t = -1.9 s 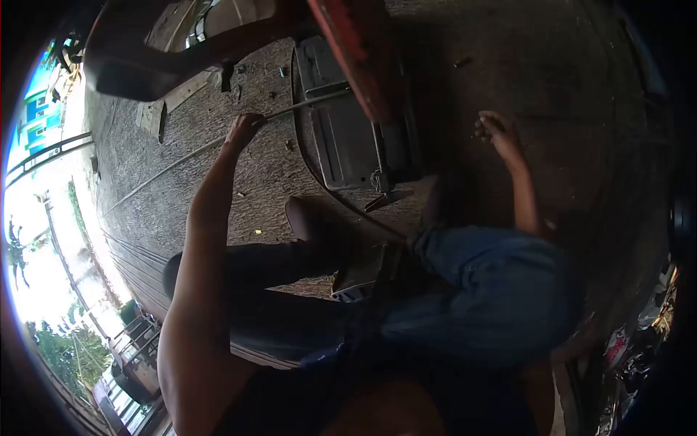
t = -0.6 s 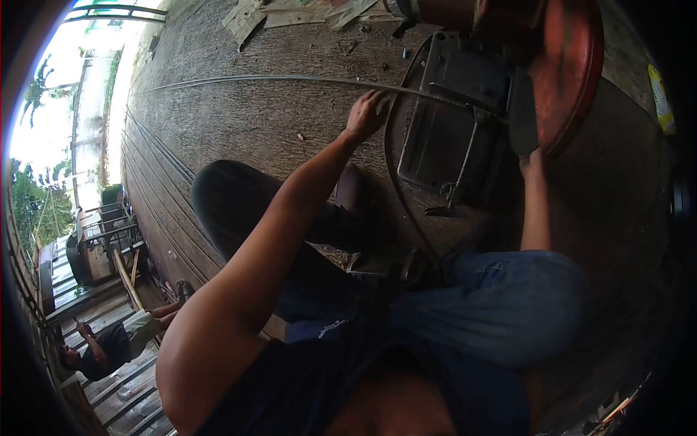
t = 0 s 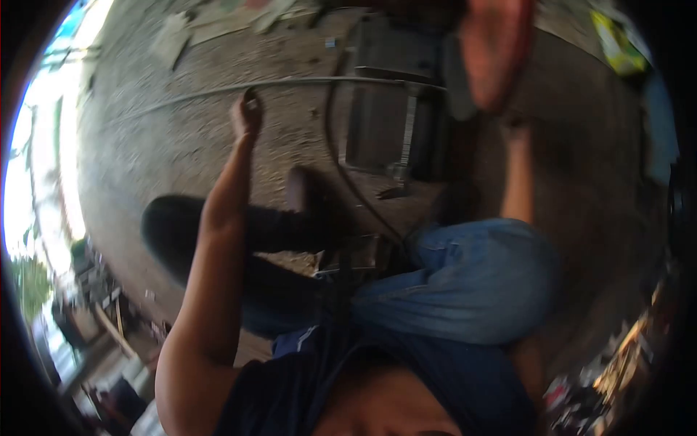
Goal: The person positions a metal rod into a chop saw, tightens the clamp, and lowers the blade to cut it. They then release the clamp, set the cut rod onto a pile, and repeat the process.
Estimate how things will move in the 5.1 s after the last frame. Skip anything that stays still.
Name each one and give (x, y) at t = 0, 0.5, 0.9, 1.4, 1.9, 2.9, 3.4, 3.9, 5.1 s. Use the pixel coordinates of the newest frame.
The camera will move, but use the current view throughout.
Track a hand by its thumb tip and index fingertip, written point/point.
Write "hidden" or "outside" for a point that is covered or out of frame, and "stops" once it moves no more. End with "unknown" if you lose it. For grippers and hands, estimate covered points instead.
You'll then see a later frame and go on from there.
long metal rod: (300, 81) (360, 76) (345, 85) (371, 81) (397, 84) (415, 91) (340, 199) stops
chop saw with red blade guard: (490, 44) (490, 44) (490, 44) (490, 44) (490, 44) (490, 44) (490, 44) hidden (499, 131)
left hand: (255, 102)/(251, 93) (276, 86)/(272, 75) (311, 91)/(307, 73) (323, 88)/(323, 75) (338, 81)/(340, 76) (341, 79)/(343, 76) (299, 26)/(290, 18) unknown
right hand: (515, 110)/(509, 110) (519, 109)/(514, 108) (487, 100)/(483, 101) (535, 119)/(531, 118) (483, 101)/(483, 99) (466, 98)/(467, 96) (479, 122)/(476, 118) unknown

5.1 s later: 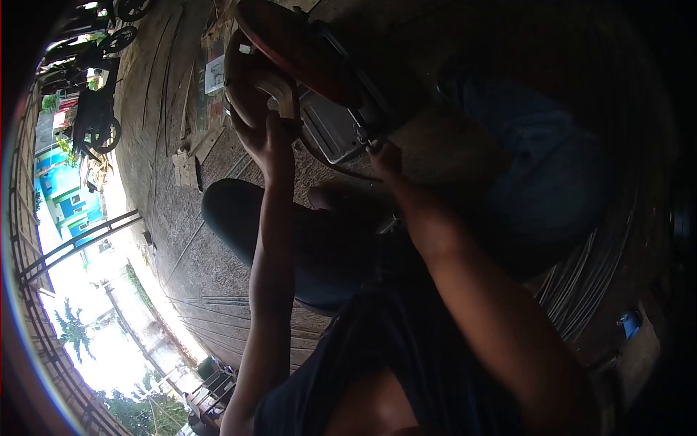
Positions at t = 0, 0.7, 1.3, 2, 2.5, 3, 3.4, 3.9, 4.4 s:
left hand: (273, 114)/(237, 101) (274, 115)/(233, 103) (273, 115)/(230, 102) (274, 115)/(233, 103) (275, 116)/(236, 102) (274, 115)/(233, 99) (268, 111)/(259, 99) (267, 110)/(268, 103) (272, 115)/(267, 95)
right hand: (371, 148)/(381, 136) (379, 136)/(391, 134) (370, 146)/(381, 134) (376, 144)/(387, 142) (364, 154)/(379, 143) (365, 150)/(376, 143) stops

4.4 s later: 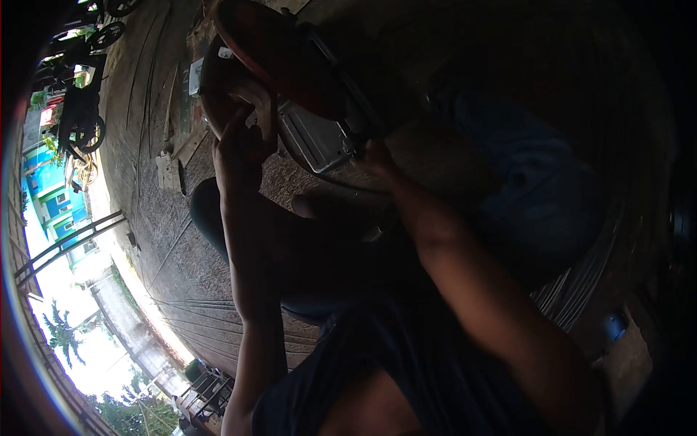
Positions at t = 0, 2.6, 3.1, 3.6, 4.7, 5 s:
chop saw with red blade guard: (281, 60) hidden hidden (284, 85) (277, 119) (281, 117)
metal screw clamp with crank: (355, 148) (334, 165) stops

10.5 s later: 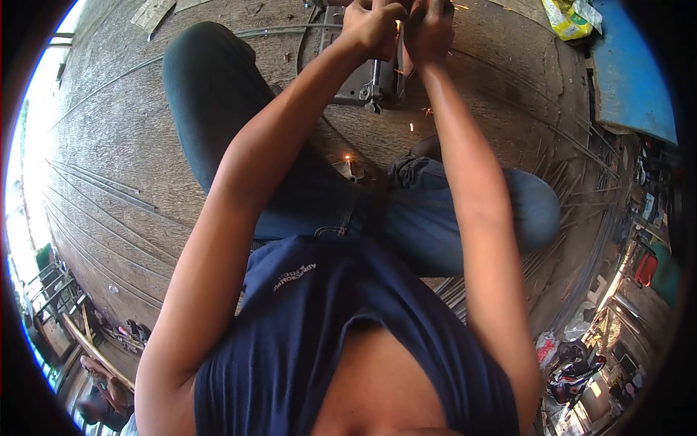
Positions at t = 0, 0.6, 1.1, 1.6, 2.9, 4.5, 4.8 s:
chop saw with red blade guard: (404, 46) (404, 47) (403, 48) (403, 49) (402, 49) hidden outside

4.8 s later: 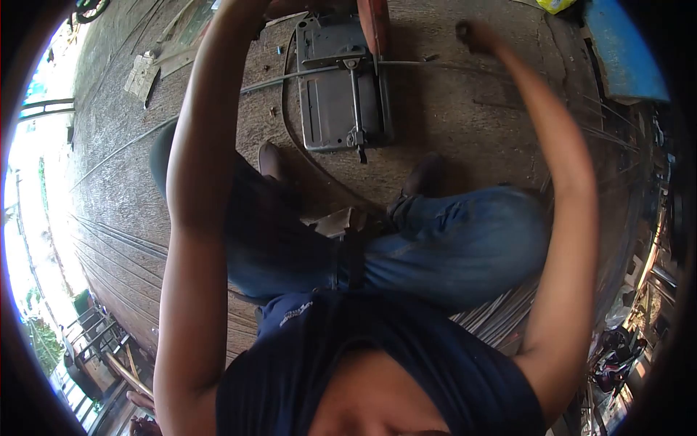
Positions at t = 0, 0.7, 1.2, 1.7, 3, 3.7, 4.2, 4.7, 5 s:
chop saw with red blade guard: (370, 22) outside outside stops
shorter metal rod piece: (474, 70) (490, 54) (492, 49) (492, 54) (495, 60) (496, 60) (496, 64) stops
right hand: (455, 38)/(457, 32) (457, 53)/(449, 43) (449, 46)/(443, 38) (448, 50)/(442, 42) (449, 58)/(445, 51) (449, 58)/(445, 49) (450, 62)/(445, 53) (451, 63)/(444, 54) (454, 71)/(445, 55)

